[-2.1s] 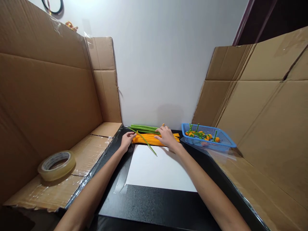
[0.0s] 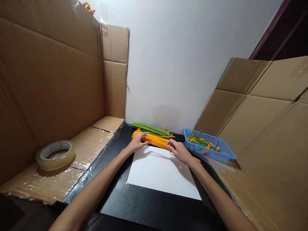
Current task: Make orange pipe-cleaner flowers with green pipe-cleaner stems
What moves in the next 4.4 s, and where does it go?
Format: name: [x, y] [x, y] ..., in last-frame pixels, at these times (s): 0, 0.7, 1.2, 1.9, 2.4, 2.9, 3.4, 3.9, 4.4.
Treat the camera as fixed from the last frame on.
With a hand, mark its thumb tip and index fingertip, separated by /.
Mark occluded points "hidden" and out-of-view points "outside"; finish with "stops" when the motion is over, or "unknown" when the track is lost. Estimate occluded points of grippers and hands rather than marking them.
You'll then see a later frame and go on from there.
orange pipe cleaner: [185, 155] [161, 159] [165, 168] [135, 149] [135, 148] [134, 150] [134, 149] [133, 153] [129, 158]
orange pipe cleaner: [182, 153] [164, 163] [176, 171] [169, 156] [169, 159] stops
left hand: [150, 142]/[150, 136] [156, 132]/[157, 137] [155, 128]/[159, 129] [162, 143]/[162, 144] [162, 145]/[162, 146] [162, 146]/[163, 142] [164, 145]/[164, 143] [164, 145]/[162, 144] [165, 148]/[163, 142]
right hand: [168, 145]/[167, 147] [160, 145]/[160, 140] [181, 134]/[175, 135] [165, 142]/[165, 141] [165, 145]/[165, 143] [164, 146]/[165, 143] [165, 144]/[164, 143] [165, 145]/[165, 144] [163, 145]/[163, 145]

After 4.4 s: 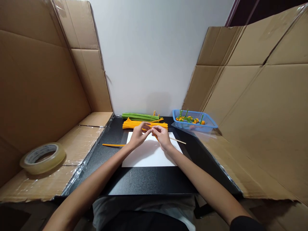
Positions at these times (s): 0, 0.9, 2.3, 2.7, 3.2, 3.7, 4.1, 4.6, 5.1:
orange pipe cleaner: [120, 146] [123, 139] [120, 141] [120, 141] [119, 141] [120, 141] [125, 133] [124, 127] [121, 128]
orange pipe cleaner: [158, 139] [159, 141] [166, 145] [168, 148] [170, 149] [173, 149] [165, 141] [167, 142] [161, 133]
left hand: [153, 130]/[151, 126] [153, 131]/[151, 131] [151, 136]/[150, 137] [153, 131]/[151, 135] [153, 132]/[151, 135] [154, 133]/[151, 136] [155, 135]/[151, 137] [152, 135]/[152, 139] [147, 132]/[149, 135]
right hand: [151, 128]/[152, 129] [150, 128]/[152, 129] [151, 133]/[152, 132] [150, 130]/[152, 129] [150, 131]/[153, 132] [153, 132]/[153, 133] [153, 134]/[154, 136] [155, 136]/[156, 137] [151, 135]/[152, 134]

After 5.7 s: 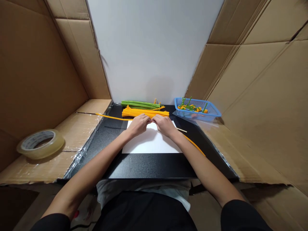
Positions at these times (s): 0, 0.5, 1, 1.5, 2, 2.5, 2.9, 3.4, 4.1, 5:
orange pipe cleaner: [121, 119] [122, 115] [124, 121] [124, 118] [126, 121] [124, 125] [126, 122] [124, 119] [116, 118] [105, 125]
orange pipe cleaner: [186, 137] [176, 140] [187, 133] [181, 141] [185, 132] [175, 124] [177, 127] [181, 128] [160, 120] [148, 117]
thin wooden stick: [179, 129] [179, 129] [179, 129] [179, 129] [179, 129] [179, 129] [179, 129] [179, 129] hidden [169, 114]
left hand: [150, 121]/[150, 123] [150, 123]/[150, 127] [149, 123]/[149, 125] [150, 125]/[150, 128] [148, 125]/[150, 127] [150, 125]/[148, 129] [148, 123]/[151, 125] [149, 120]/[150, 123] [137, 119]/[138, 120] [139, 116]/[140, 116]
right hand: [154, 121]/[152, 122] [150, 123]/[156, 127] [152, 124]/[151, 125] [154, 128]/[156, 128] [153, 126]/[153, 126] [151, 126]/[151, 127] [153, 123]/[153, 127] [152, 121]/[154, 124] [167, 123]/[169, 123] [165, 114]/[167, 113]

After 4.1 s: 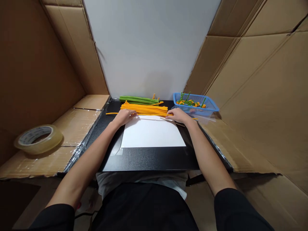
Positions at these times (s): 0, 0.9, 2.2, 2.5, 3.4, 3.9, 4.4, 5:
orange pipe cleaner: [115, 114] [104, 121] [107, 112] [107, 112] [107, 113] [106, 113] [107, 112] [111, 107]
orange pipe cleaner: [159, 116] [146, 112] [130, 127] [129, 128] [129, 127] [128, 127] [128, 125] [131, 112]
thin wooden stick: hidden [167, 108] [159, 114] [159, 116] [158, 118] [158, 118] [159, 121] [158, 115]
left hand: [136, 115]/[136, 115] [138, 111]/[139, 111] [151, 113]/[150, 115] [151, 113]/[149, 118] [152, 114]/[150, 113] [153, 112]/[150, 113] [152, 112]/[150, 112] [148, 111]/[154, 111]
right hand: [166, 118]/[168, 118] [164, 109]/[166, 108] [155, 112]/[153, 108] [152, 112]/[150, 109] [152, 111]/[153, 114] [154, 109]/[156, 113] [154, 110]/[154, 110] [150, 112]/[155, 108]

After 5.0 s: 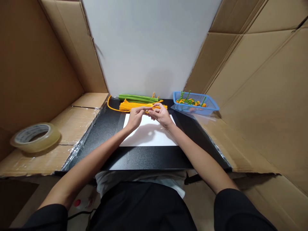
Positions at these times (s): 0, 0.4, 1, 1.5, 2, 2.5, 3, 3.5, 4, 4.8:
orange pipe cleaner: [109, 105] [109, 105] [109, 104] [110, 105] [110, 104] [110, 104] [110, 105] [109, 105] [110, 104] [104, 124]
orange pipe cleaner: [130, 111] [130, 111] [129, 112] [129, 112] [129, 112] [129, 112] [128, 112] [126, 111] [129, 112] [137, 135]
thin wooden stick: [157, 114] [157, 113] [157, 113] hidden hidden hidden hidden [159, 113] [159, 123] [156, 113]
left hand: [147, 110]/[153, 110] [153, 112]/[151, 105] [151, 111]/[148, 110] [150, 111]/[149, 109] [146, 114]/[148, 114] [146, 115]/[148, 113] [147, 114]/[149, 113] [141, 108]/[143, 109] [147, 113]/[150, 115] [143, 111]/[146, 111]
right hand: [148, 111]/[154, 106] [148, 111]/[149, 104] [149, 109]/[151, 111] [149, 109]/[149, 111] [149, 114]/[150, 110] [150, 115]/[150, 115] [150, 114]/[149, 115] [147, 116]/[145, 118] [152, 113]/[153, 111] [147, 119]/[144, 122]

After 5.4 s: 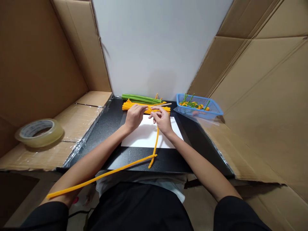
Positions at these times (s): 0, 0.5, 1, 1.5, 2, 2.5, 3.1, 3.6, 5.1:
orange pipe cleaner: [108, 173] [127, 176] [135, 177] [135, 177] [135, 177] [135, 177] [135, 177] [135, 177] hidden
orange pipe cleaner: [157, 138] [164, 140] [170, 139] [171, 141] [175, 141] [175, 137] [152, 115] [154, 116] [139, 129]
thin wooden stick: [160, 105] [164, 107] [163, 103] [163, 105] [163, 108] [160, 111] [160, 115] [159, 116] [166, 120]
left hand: [147, 108]/[147, 108] [149, 107]/[149, 110] [150, 109]/[150, 112] [151, 112]/[150, 114] [152, 115]/[151, 117] [151, 115]/[148, 115] [150, 118]/[150, 116] [152, 116]/[152, 114] [157, 151]/[157, 153]
right hand: [151, 112]/[151, 110] [150, 113]/[148, 111] [150, 114]/[149, 114] [149, 116]/[150, 116] [152, 119]/[150, 119] [156, 113]/[154, 114] [155, 115]/[155, 116] [156, 111]/[153, 112] [164, 179]/[159, 180]

